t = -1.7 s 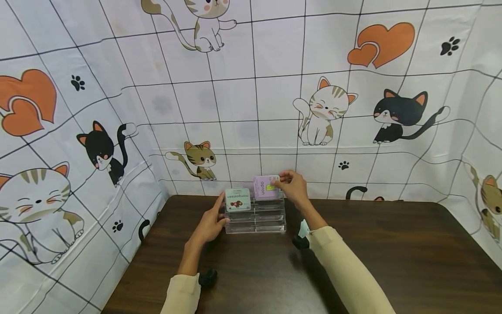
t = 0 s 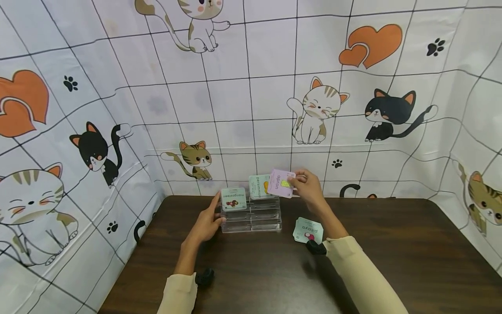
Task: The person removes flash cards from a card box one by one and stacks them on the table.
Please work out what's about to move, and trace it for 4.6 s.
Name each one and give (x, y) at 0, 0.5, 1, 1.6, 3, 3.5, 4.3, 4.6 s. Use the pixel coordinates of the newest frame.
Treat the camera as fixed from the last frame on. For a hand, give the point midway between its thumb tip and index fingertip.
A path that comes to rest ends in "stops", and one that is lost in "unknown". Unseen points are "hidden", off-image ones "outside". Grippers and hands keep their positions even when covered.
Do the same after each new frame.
purple apron flash card: (282, 183) (285, 189) (293, 201) (299, 214) (310, 228) stops
right hand: (292, 177) (296, 183) (304, 193) (308, 207) (319, 220) (319, 221) (318, 217) (315, 215)

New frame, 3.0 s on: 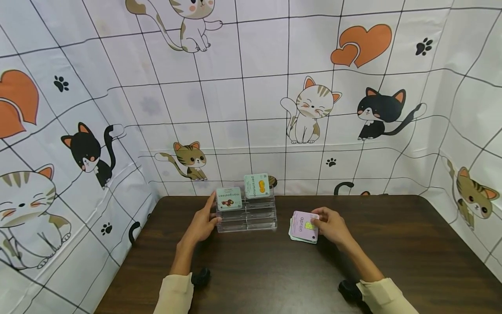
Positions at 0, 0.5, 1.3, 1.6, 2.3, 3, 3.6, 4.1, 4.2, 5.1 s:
right hand: (314, 218) (314, 219) (313, 215) (309, 213) (299, 206) (287, 195) (283, 190) (279, 185) (278, 184) (271, 181)

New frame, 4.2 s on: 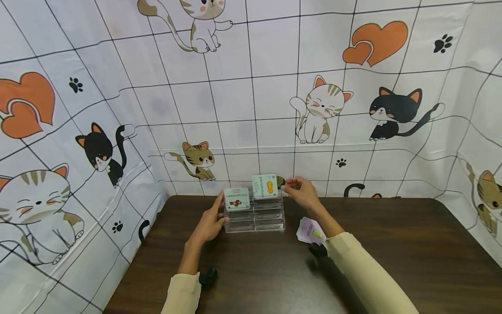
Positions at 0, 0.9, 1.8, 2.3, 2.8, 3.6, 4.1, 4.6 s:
green flash card with orange peanut picture: (265, 186) (265, 186) (266, 186) (270, 181) (283, 178) (297, 187) (306, 200) (312, 213)
right hand: (286, 185) (279, 182) (277, 178) (282, 173) (296, 172) (310, 183) (318, 194) (324, 207)

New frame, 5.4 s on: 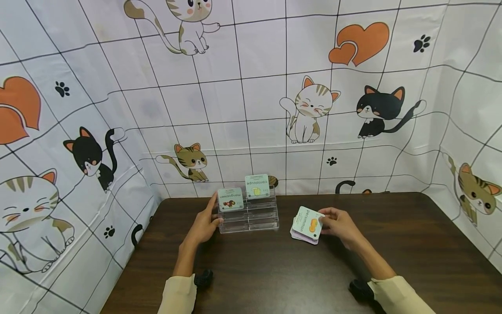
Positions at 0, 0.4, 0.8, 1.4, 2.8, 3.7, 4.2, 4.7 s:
right hand: (321, 216) (321, 218) (319, 220) (320, 220) (302, 197) (293, 190) (284, 188) (277, 185)

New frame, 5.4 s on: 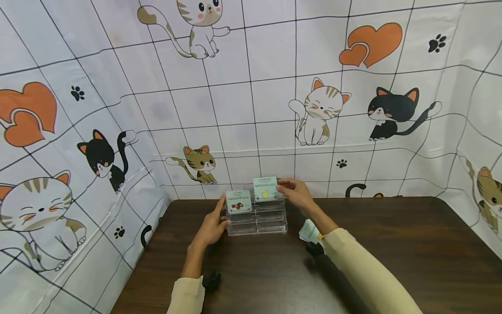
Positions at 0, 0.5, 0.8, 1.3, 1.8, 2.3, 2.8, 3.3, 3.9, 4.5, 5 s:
green flash card with yellow fruit picture: (266, 189) (266, 189) (266, 188) (272, 181) (282, 178) (287, 187) (293, 200) (304, 212) (317, 223) (323, 232) (321, 233)
right hand: (280, 184) (277, 182) (276, 182) (285, 177) (295, 175) (299, 184) (305, 195) (316, 206) (327, 215) (333, 222) (332, 225)

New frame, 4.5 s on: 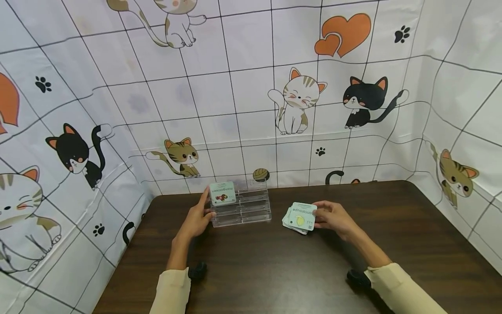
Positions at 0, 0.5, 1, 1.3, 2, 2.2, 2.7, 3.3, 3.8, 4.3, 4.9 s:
green flash card with yellow fruit picture: (302, 216) (300, 217) (297, 219) (292, 220) stops
right hand: (314, 208) (313, 212) (313, 212) (303, 203) (275, 190) (272, 190) (264, 190) (256, 191) (249, 192) (242, 191) (238, 188)

